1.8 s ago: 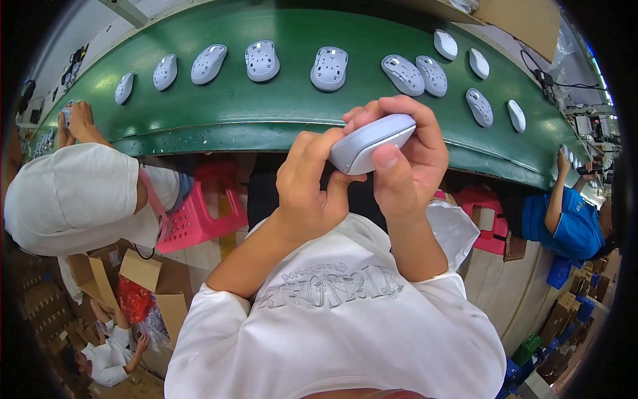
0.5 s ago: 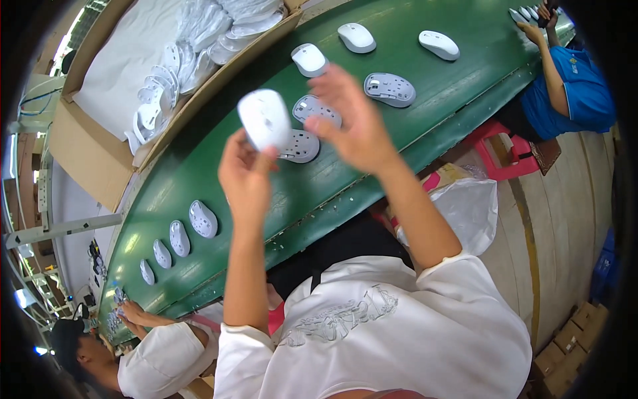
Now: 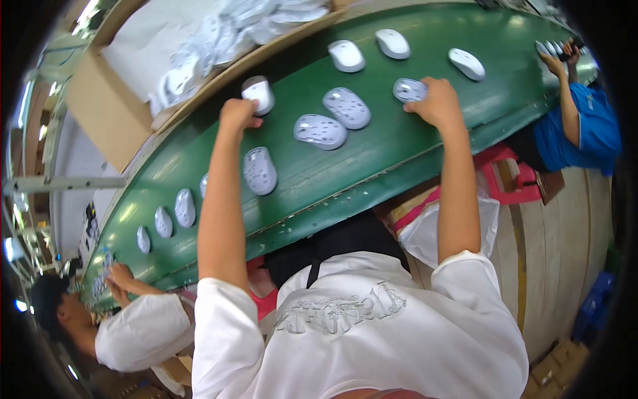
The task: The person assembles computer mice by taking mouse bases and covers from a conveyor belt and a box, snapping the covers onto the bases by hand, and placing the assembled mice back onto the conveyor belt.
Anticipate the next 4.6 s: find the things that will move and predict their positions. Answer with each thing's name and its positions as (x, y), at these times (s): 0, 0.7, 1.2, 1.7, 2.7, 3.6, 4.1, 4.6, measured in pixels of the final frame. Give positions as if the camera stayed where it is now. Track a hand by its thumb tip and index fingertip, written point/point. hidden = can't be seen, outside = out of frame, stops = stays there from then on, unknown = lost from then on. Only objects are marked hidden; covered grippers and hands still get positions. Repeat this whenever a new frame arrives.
grey mouse base: (411, 91) (265, 146) (182, 177) (173, 179) (214, 253) (234, 252) (222, 262) (223, 247)
white mouse top cover: hidden hidden hidden (178, 77) (251, 247) (248, 249) (254, 254) (246, 234)
left hand: (252, 102)/(253, 106) (282, 175)/(264, 164) (198, 195)/(195, 188) (193, 196)/(191, 189) (245, 263)/(237, 246) (248, 288)/(233, 269) (257, 273)/(229, 266) (260, 267)/(235, 256)
right hand: (410, 108)/(423, 86) (273, 151)/(266, 138) (197, 80)/(188, 73) (183, 67)/(184, 63) (250, 225)/(239, 226) (261, 249)/(228, 206) (233, 307)/(248, 199) (243, 281)/(236, 219)

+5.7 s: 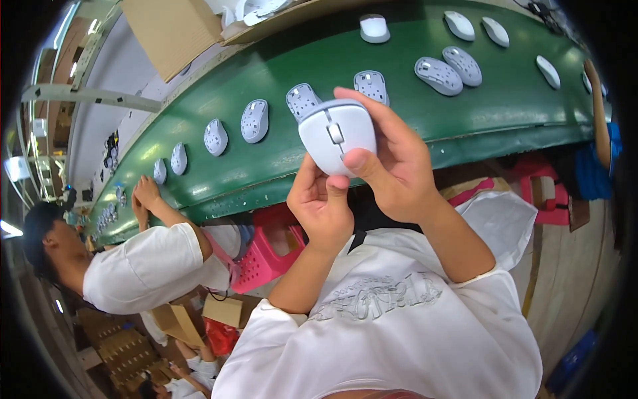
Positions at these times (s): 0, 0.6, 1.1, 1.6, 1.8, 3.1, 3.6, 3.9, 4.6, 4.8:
grey mouse base: (337, 134) (324, 165) (314, 177) (320, 178) (323, 178) (528, 76) (517, 69) stops
white mouse top cover: (337, 139) (335, 161) (323, 179) (330, 181) (333, 181) (529, 73) (518, 66) stops
grey mouse base: (463, 66) (463, 66) (463, 66) (463, 66) (463, 66) (463, 66) (463, 66) (467, 63) (338, 74) (268, 81)
left hand: (336, 174)/(319, 141) (364, 182)/(336, 157) (368, 188)/(332, 163) (369, 194)/(333, 165) (370, 195)/(336, 166) (518, 88)/(510, 61) (467, 46)/(445, 26) (455, 61)/(446, 50) (343, 108)/(322, 79) (279, 105)/(262, 95)
right hand: (341, 160)/(334, 110) (349, 150)/(348, 107) (361, 152)/(344, 105) (364, 155)/(350, 116) (362, 155)/(352, 114) (521, 84)/(527, 69) (501, 67)/(514, 69) (463, 65)/(481, 68) (350, 95)/(346, 79) (270, 2)/outside

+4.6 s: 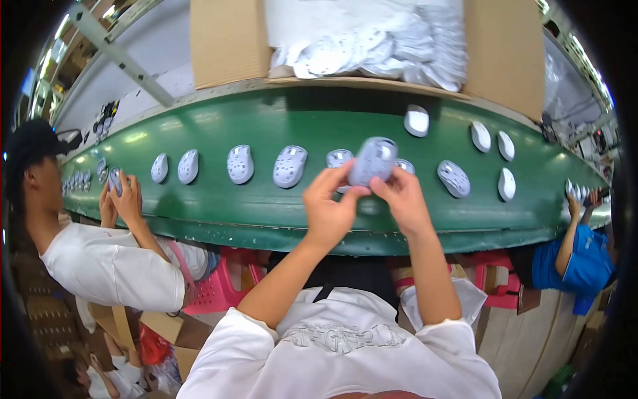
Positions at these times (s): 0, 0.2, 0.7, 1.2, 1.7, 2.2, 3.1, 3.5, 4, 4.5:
grey mouse base: (373, 164) (306, 141) (274, 140) (302, 226) (312, 231) (302, 267) (339, 255) (333, 269) (334, 252) (337, 247)
white mouse top cover: hidden (327, 57) (319, 123) (347, 216) (305, 241) (283, 275) (349, 253) (351, 266) (341, 253) (341, 248)
left hand: (363, 191)/(356, 161) (308, 167)/(293, 148) (292, 171)/(273, 144) (329, 248)/(310, 211) (311, 256)/(293, 219) (309, 282)/(290, 239) (349, 272)/(322, 244) (340, 274)/(320, 253) (338, 268)/(318, 240) (329, 263)/(317, 238)
right hand: (374, 183)/(373, 166) (341, 70)/(340, 47) (330, 118)/(326, 90) (360, 208)/(365, 166) (310, 285)/(332, 231) (307, 301)/(331, 262) (348, 253)/(354, 220) (338, 262)/(355, 227) (357, 248)/(344, 216) (332, 251)/(341, 223)

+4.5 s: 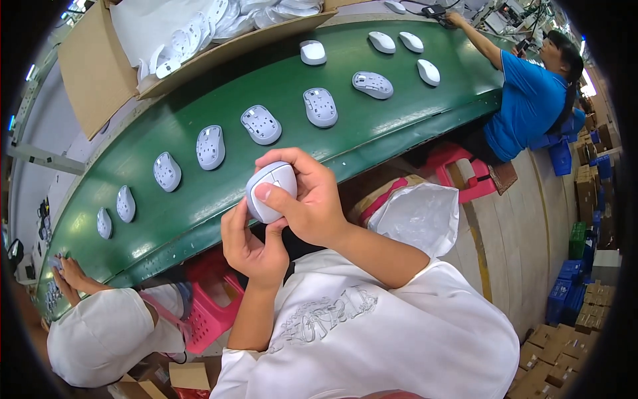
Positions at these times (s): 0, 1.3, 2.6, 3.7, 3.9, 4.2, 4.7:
grey mouse base: (269, 192) (299, 181) (410, 83) stops
white mouse top cover: (275, 193) (291, 178) (411, 81) stops
left hand: (277, 218)/(248, 196) (300, 208)/(274, 179) (410, 86)/(402, 70) (272, 148)/(275, 139) (273, 148)/(275, 138) (295, 143)/(301, 128) (369, 94)/(380, 75)
right hand: (265, 197)/(260, 165) (315, 205)/(314, 172) (423, 84)/(427, 76) (390, 17)/(391, 11) (395, 14)/(397, 9) (372, 31)/(377, 26) (384, 87)/(395, 87)

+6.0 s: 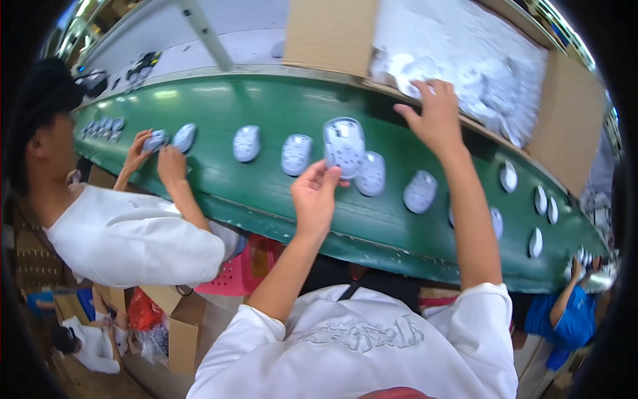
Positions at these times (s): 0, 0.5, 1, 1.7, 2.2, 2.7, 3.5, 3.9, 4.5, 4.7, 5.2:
grey mouse base: (344, 148) (211, 128) (267, 130) (369, 194) (387, 215) (375, 207) (390, 214) (385, 225) (382, 230) stops
white mouse top cover: (411, 80) (424, 81) (415, 113) (382, 203) (397, 222) (376, 212) (391, 218) (388, 230) (391, 233) (383, 231) (383, 234)
left hand: (338, 169)/(334, 160) (214, 151)/(218, 145) (268, 156)/(264, 148) (363, 230)/(357, 206) (382, 249)/(373, 218) (368, 242)/(358, 209) (382, 238)/(372, 214) (384, 246)/(372, 222) (383, 248)/(372, 227) (380, 248)/(368, 222) (377, 250)/(367, 226)
right hand: (410, 104)/(420, 87) (451, 89)/(448, 79) unknown

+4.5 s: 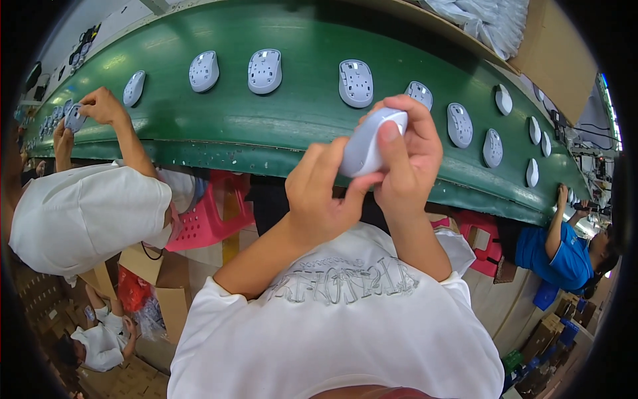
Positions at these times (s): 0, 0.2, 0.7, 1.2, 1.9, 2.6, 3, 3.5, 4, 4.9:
grey mouse base: (369, 141) (362, 136) (361, 142) (347, 144) (336, 129) (468, 83) (466, 88) (473, 87) stops
white mouse top cover: (384, 143) (373, 140) (370, 148) (357, 148) (336, 134) (470, 80) (467, 84) (474, 85) stops
grey mouse base: (492, 148) (492, 148) (492, 148) (492, 148) (492, 148) (492, 148) (492, 148) (482, 150) (504, 151) (359, 142)
left hand: (369, 171)/(352, 141) (365, 171)/(346, 136) (361, 174)/(345, 143) (350, 175)/(333, 144) (331, 164)/(319, 131) (455, 88)/(450, 67) (456, 83)/(443, 65) (490, 139)/(483, 129) (494, 153)/(504, 135) (343, 181)/(338, 152)
right hand: (381, 133)/(382, 94) (397, 132)/(383, 90) (378, 142)/(368, 107) (365, 151)/(362, 103) (341, 160)/(353, 110) (463, 93)/(466, 86) (465, 87)/(472, 92) (483, 149)/(488, 159) (493, 160)/(495, 153) (372, 163)/(372, 129)

